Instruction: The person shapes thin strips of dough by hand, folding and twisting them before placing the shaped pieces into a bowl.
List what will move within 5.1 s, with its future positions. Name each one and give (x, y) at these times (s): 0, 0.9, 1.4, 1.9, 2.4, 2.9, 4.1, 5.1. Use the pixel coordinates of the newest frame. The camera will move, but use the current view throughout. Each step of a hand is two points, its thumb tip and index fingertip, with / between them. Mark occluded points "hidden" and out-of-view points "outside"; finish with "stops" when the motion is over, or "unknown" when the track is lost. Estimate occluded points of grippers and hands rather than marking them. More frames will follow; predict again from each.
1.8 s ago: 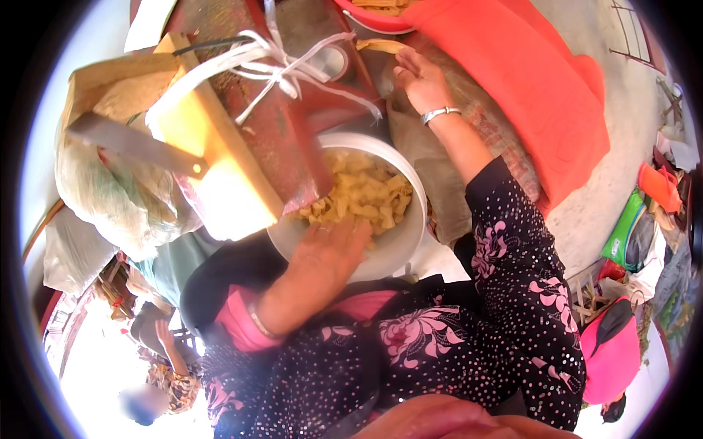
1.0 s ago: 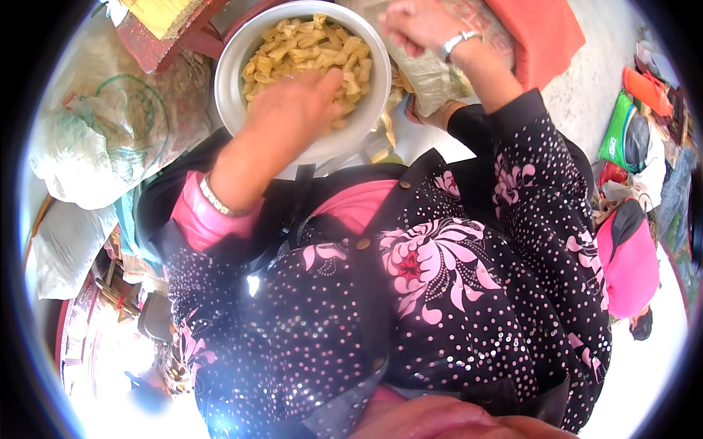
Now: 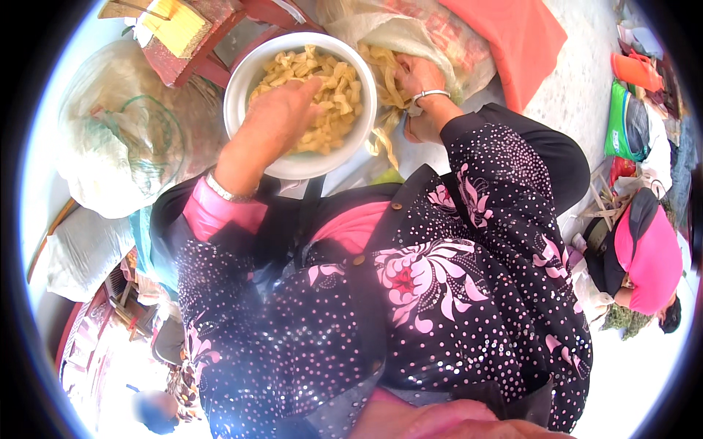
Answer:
long yellow dough strip: (387, 75) (362, 150) (324, 123) (361, 86) (343, 93) (354, 94) (415, 81) (408, 89)
left hand: (317, 109)/(317, 82) (362, 136)/(371, 132) (306, 88)/(325, 83) (357, 88)/(374, 86) (339, 96)/(360, 89) (351, 103)/(361, 66) (406, 103)/(393, 41) (398, 111)/(368, 51)
right hand: (397, 71)/(398, 64) (351, 185)/(346, 162) (341, 151)/(335, 134) (546, 113)/(614, 82) unknown

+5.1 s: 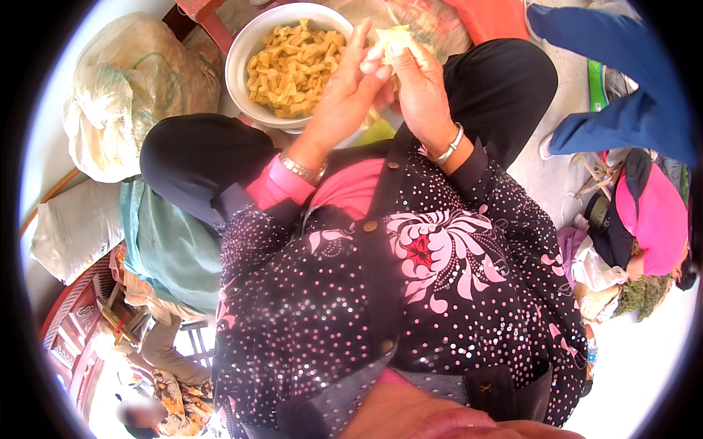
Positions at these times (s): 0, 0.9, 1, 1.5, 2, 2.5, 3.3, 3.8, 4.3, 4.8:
long yellow dough strip: (393, 46) (309, 32) (290, 14) outside outside outside outside outside outside outside
left hand: (384, 69)/(356, 19) (241, 19)/(277, 24) (212, 16)/(245, 14) outside outside outside outside outside outside outside
right hand: (398, 42)/(373, 54) (256, 165)/(221, 160) (284, 72)/(240, 82) outside outside outside outside outside outside outside

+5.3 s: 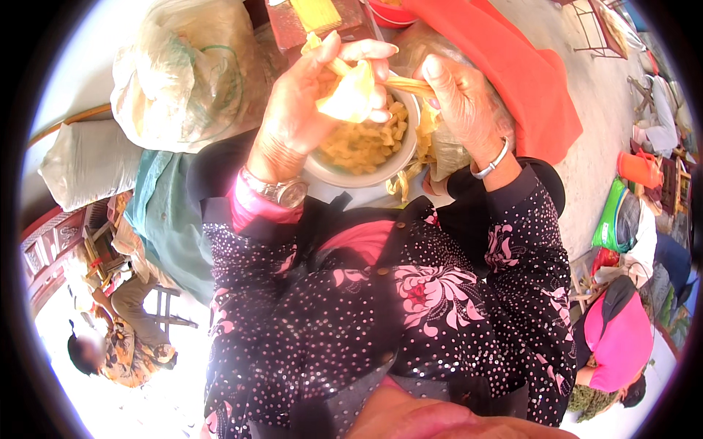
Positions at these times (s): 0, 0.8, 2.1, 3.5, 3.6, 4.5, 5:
long yellow dough strip: (351, 90) (331, 66) (312, 61) (371, 125) (385, 104) (368, 71) (365, 70)
left hand: (327, 33)/(391, 49) (271, 18)/(332, 27) (280, 48)/(289, 49) (388, 93)/(400, 117) (394, 99)/(403, 110) (359, 59)/(362, 49) (349, 41)/(379, 30)
right hand: (425, 63)/(421, 93) (382, 80)/(378, 91) (360, 61)/(376, 78) (292, 229)/(300, 211) (294, 220)/(299, 204) (373, 40)/(369, 71) (387, 57)/(366, 66)

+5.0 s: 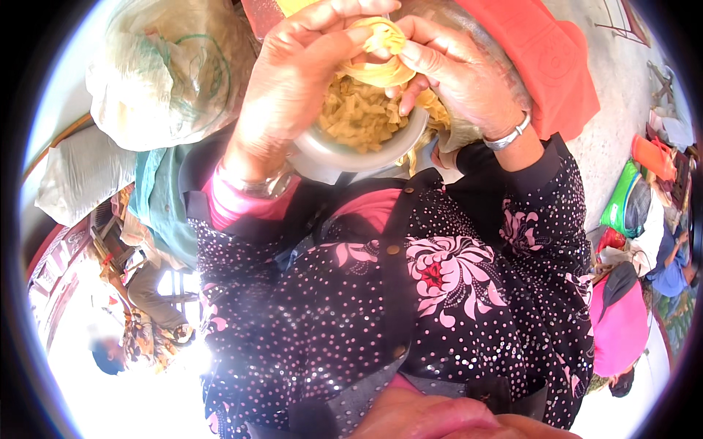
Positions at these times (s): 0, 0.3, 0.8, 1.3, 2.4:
long yellow dough strip: (377, 57) (385, 64) (375, 67) (376, 73) (351, 67)
left hand: (357, 24)/(394, 9) (366, 47)/(405, 25) (377, 20)/(394, 25) (339, 11)/(403, 41) (348, 48)/(351, 53)
right hand: (403, 41)/(377, 49) (403, 49)/(371, 55) (387, 52)/(375, 51) (418, 43)/(408, 58) (368, 91)/(378, 95)

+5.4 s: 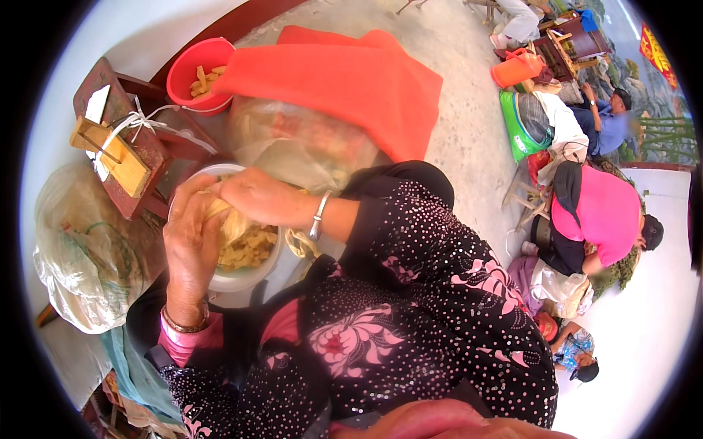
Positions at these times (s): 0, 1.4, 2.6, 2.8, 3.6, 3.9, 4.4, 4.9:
long yellow dough strip: (228, 219) (227, 216) (209, 215) (205, 216) (195, 222) (192, 218) (183, 221) (187, 213)
left hand: (214, 208)/(217, 196) (218, 188)/(228, 165) (158, 200)/(193, 201) (149, 208)/(183, 210) (144, 203)/(182, 198) (180, 205)/(197, 206) (151, 215)/(162, 214) (157, 210)/(163, 205)
right hand: (217, 190)/(230, 204) (219, 191)/(213, 196) (244, 179)/(247, 194) (234, 199)/(238, 204) (216, 226)/(229, 231) (213, 223)/(225, 227) (211, 223)/(222, 227) (211, 215)/(224, 222)

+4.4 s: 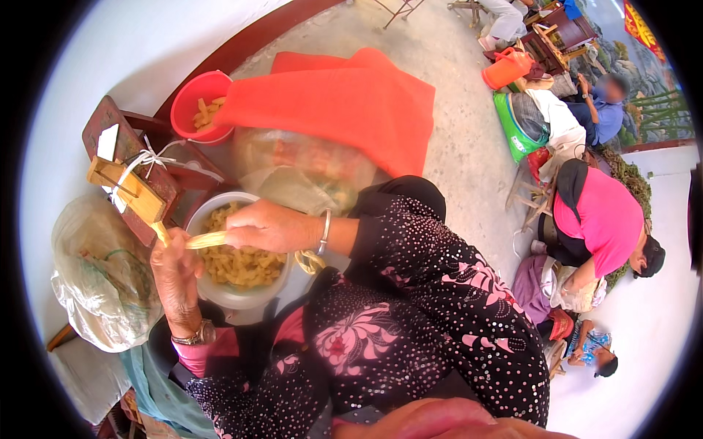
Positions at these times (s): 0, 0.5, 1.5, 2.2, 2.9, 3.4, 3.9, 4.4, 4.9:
long yellow dough strip: (203, 240) (206, 233) (202, 239) (175, 225) (121, 176) (149, 161) (261, 214) (267, 272) (223, 270)
left hand: (172, 235)/(183, 234) (177, 231)/(183, 226) (182, 228)/(184, 223) (156, 228)/(160, 223) (103, 189)/(105, 185) (109, 198)/(112, 201) (232, 244)/(236, 240) (263, 256)/(290, 260) (212, 277)/(228, 280)
right hand: (229, 240)/(239, 245) (228, 233)/(240, 240) (224, 235)/(232, 238) (197, 216)/(208, 217) (128, 165)/(142, 159) (154, 158)/(164, 156) (213, 155)/(227, 172) (250, 359)/(248, 348) (247, 405)/(243, 389)

